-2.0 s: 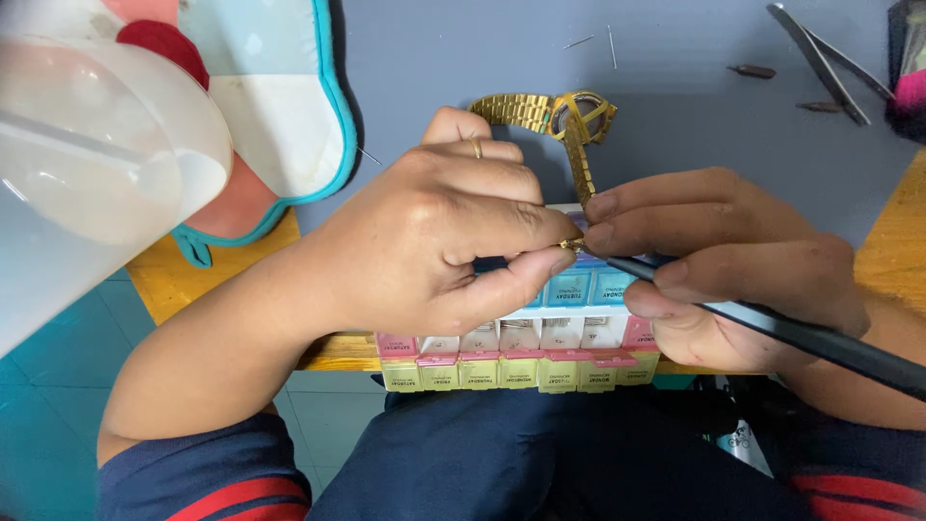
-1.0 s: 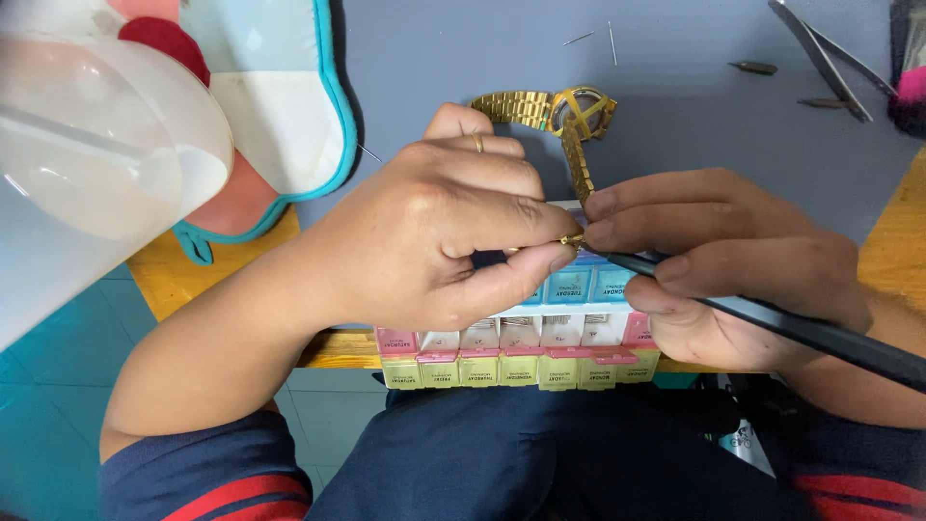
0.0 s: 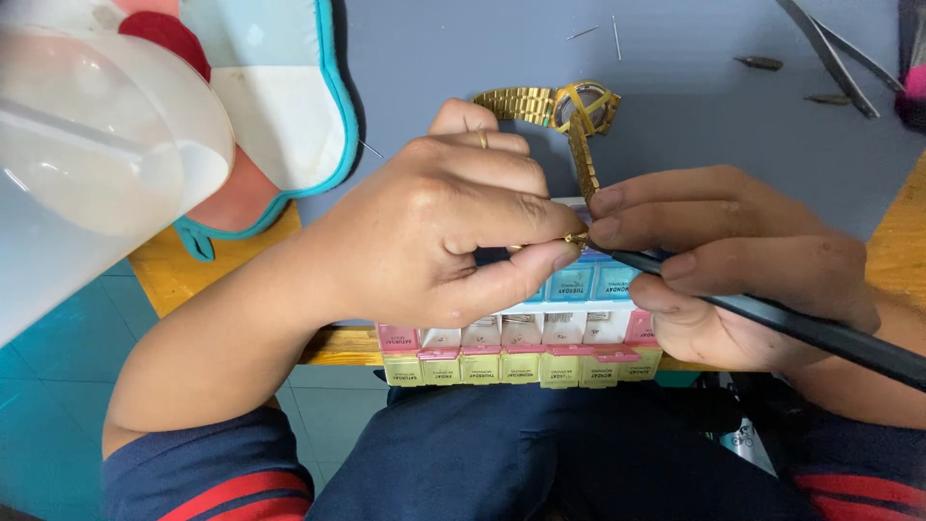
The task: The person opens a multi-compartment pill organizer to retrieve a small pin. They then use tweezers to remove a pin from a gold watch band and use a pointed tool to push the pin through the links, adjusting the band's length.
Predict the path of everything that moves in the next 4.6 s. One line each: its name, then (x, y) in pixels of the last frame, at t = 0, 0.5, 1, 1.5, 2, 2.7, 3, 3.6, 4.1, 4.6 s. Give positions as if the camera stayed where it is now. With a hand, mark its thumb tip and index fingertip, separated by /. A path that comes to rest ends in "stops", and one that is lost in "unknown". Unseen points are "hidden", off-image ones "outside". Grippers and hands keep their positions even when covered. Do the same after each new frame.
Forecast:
gold watch with metal link band: (576, 120) (579, 123) (573, 125) (575, 125) (578, 126) (579, 126) (581, 128) (587, 160) (579, 166) (603, 166)
dark gray pen-shaped pointed tool: (767, 314) (775, 324) (766, 333) (765, 335) (747, 387) (742, 389) (769, 346) (678, 340) (638, 346) (675, 345)
left hand: (571, 245)/(567, 255) (577, 251)/(568, 263) (574, 249)/(561, 265) (574, 252)/(557, 270) (575, 259)/(565, 268) (576, 252)/(570, 265) (575, 248)/(557, 270) (574, 252)/(570, 269) (565, 249)/(602, 237) (585, 294)/(570, 219)
right hand: (636, 304)/(679, 284) (642, 302)/(674, 284) (637, 309)/(690, 295) (631, 312)/(680, 295) (617, 314)/(656, 307) (608, 317)/(644, 305) (633, 300)/(680, 323) (611, 279)/(626, 217) (600, 271)/(585, 211) (630, 257)/(641, 207)

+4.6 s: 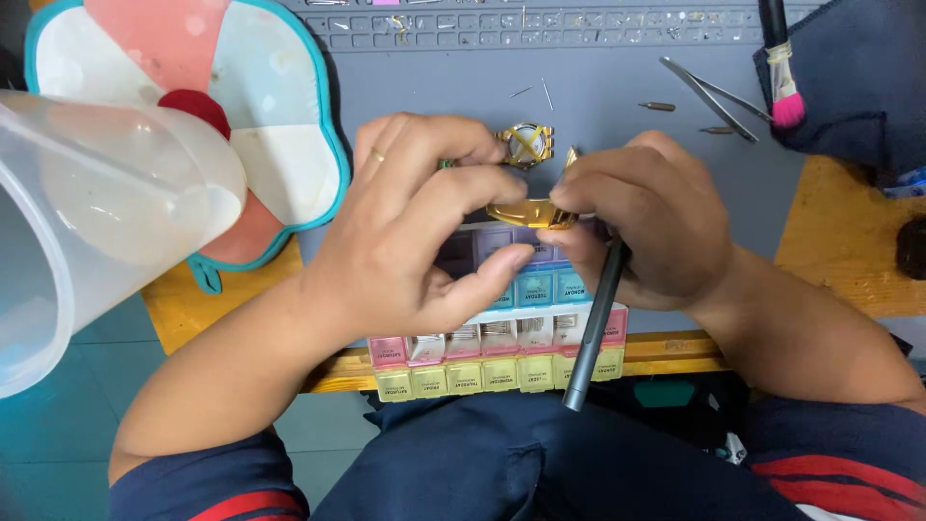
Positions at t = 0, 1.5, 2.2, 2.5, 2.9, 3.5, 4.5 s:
gold watch with metal link band: (531, 162) (521, 137) (509, 124) (511, 120) (524, 119) (522, 120) (520, 129)
dark gray pen-shaped pointed tool: (605, 297) (631, 251) (623, 247) (631, 236) (639, 234) (639, 238) (625, 240)
left hand: (524, 247)/(510, 197) (580, 176)/(601, 159) (572, 160)/(584, 155) (579, 166)/(590, 151) (585, 174)/(594, 157) (588, 176)/(600, 156) (572, 162)/(593, 144)
right hand: (563, 232)/(567, 195) (598, 197)/(616, 161) (583, 204)/(603, 169) (579, 195)/(608, 161) (584, 194)/(614, 160) stops

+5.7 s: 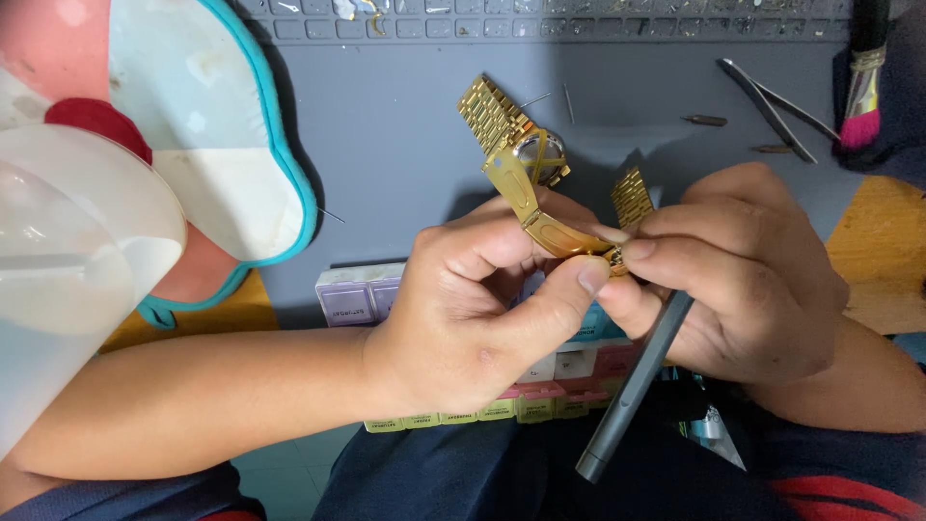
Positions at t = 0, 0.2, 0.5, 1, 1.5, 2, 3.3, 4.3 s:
gold watch with metal link band: (524, 198) (523, 199) (524, 198) (523, 199) (527, 199) (525, 206) (527, 214) (538, 218)
dark gray pen-shaped pointed tool: (651, 355) (651, 355) (651, 353) (652, 353) (646, 351) (636, 351) (630, 376) (635, 376)
left hand: (593, 268)/(614, 242) (594, 270)/(615, 245) (593, 267)/(614, 245) (596, 269)/(613, 246) (596, 273)/(617, 251) (588, 274)/(617, 274) (584, 295)/(608, 344) (606, 318)/(622, 305)
right hand: (600, 276)/(641, 256) (604, 280)/(640, 251) (601, 277)/(641, 252) (603, 282)/(639, 247) (601, 275)/(641, 256) (602, 285)/(644, 269) (592, 317)/(643, 303) (599, 315)/(649, 303)

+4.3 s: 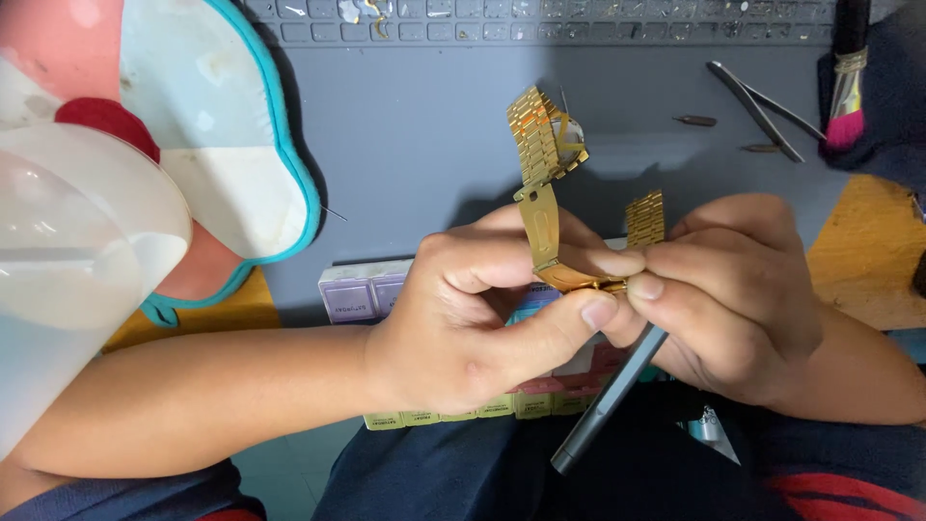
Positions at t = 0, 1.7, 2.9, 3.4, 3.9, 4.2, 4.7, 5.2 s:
gold watch with metal link band: (541, 207) (583, 301) (574, 206) (591, 215) (602, 232) (599, 232) (603, 236) (577, 245)
dark gray pen-shaped pointed tool: (637, 360) (655, 362) (695, 321) (704, 334) (704, 338) (700, 338) (701, 344) (676, 351)
left hand: (608, 300)/(623, 288) (539, 340)/(606, 283) (571, 226)/(596, 229) (580, 236)/(600, 242) (600, 253)/(605, 268) (602, 255)/(597, 264) (605, 263)/(593, 279) (611, 271)/(600, 282)
right hand: (601, 302)/(649, 290) (570, 315)/(606, 274) (604, 243)/(622, 183) (596, 264)/(623, 197) (609, 269)/(618, 215) (606, 265)/(617, 214) (611, 267)/(619, 208) (601, 267)/(606, 233)

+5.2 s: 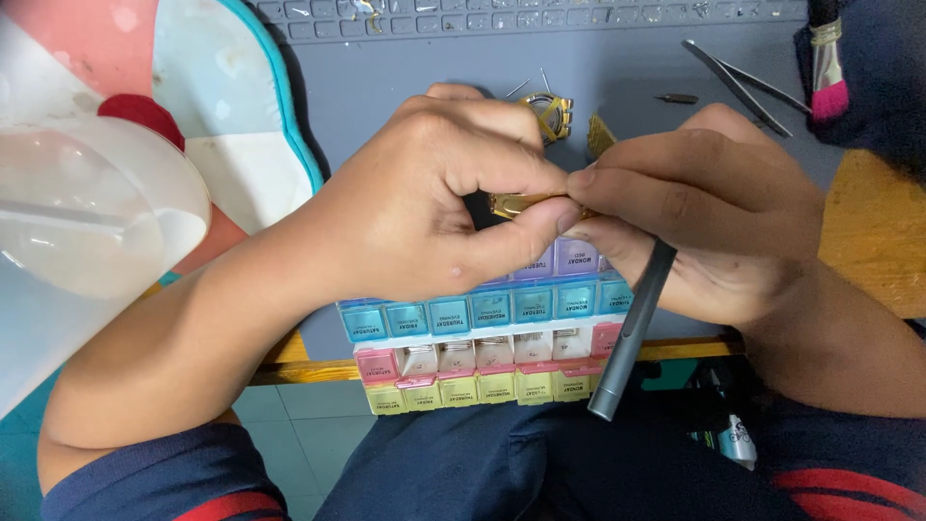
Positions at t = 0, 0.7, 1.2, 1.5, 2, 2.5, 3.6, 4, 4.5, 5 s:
gold watch with metal link band: (547, 195) (579, 188) (577, 153) (581, 173) (581, 177) (577, 179) stops
dark gray pen-shaped pointed tool: (647, 295) (671, 300) (852, 298) (784, 356) (740, 340) (720, 341) stops
left hand: (572, 209)/(567, 226) (587, 207)/(586, 239) (557, 174)/(551, 211) (558, 191)/(559, 229) (559, 196)/(562, 223) (557, 190)/(562, 223) (555, 194)/(544, 235) (551, 198)/(537, 242) (555, 194)/(540, 240) (551, 196)/(554, 235)
right hand: (573, 219)/(577, 189) (582, 227)/(609, 157) (762, 287)/(738, 234) (618, 304)/(641, 290) (604, 287)/(628, 267) (593, 273)/(617, 269) (593, 266)/(602, 265) (603, 280)/(606, 268) (593, 276)/(601, 270) (605, 271)/(603, 266)

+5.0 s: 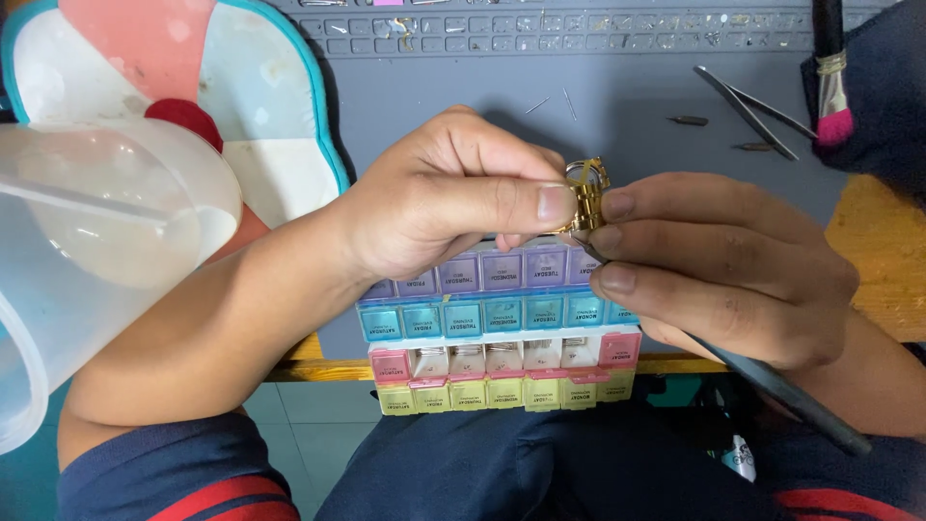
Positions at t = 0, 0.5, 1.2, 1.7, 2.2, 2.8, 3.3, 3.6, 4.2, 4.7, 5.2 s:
gold watch with metal link band: (586, 198) (584, 200) (586, 198) (589, 193) (589, 187) (585, 177) (579, 177) (573, 177) stops
dark gray pen-shaped pointed tool: (712, 344) (701, 341) (694, 340) (687, 340) (688, 340) (673, 340) (662, 346) (659, 346) (666, 343) (692, 339) (686, 333)
left hand: (564, 207)/(565, 242) (562, 209)/(563, 238) (567, 201)/(511, 248) (571, 190)/(507, 242) (575, 189)/(522, 237) (571, 175)/(554, 224) (566, 173)/(543, 219) (558, 174)/(543, 219) (559, 172)/(515, 223) stops
right hand: (611, 277)/(610, 273) (608, 273)/(601, 277) (603, 274)/(603, 274) (585, 253)/(598, 256) (596, 267)/(601, 246) (608, 282)/(589, 237) (599, 252)/(576, 241) (587, 252)/(571, 242) (588, 258)/(571, 243) (576, 252)/(586, 244) (592, 259)/(581, 243)

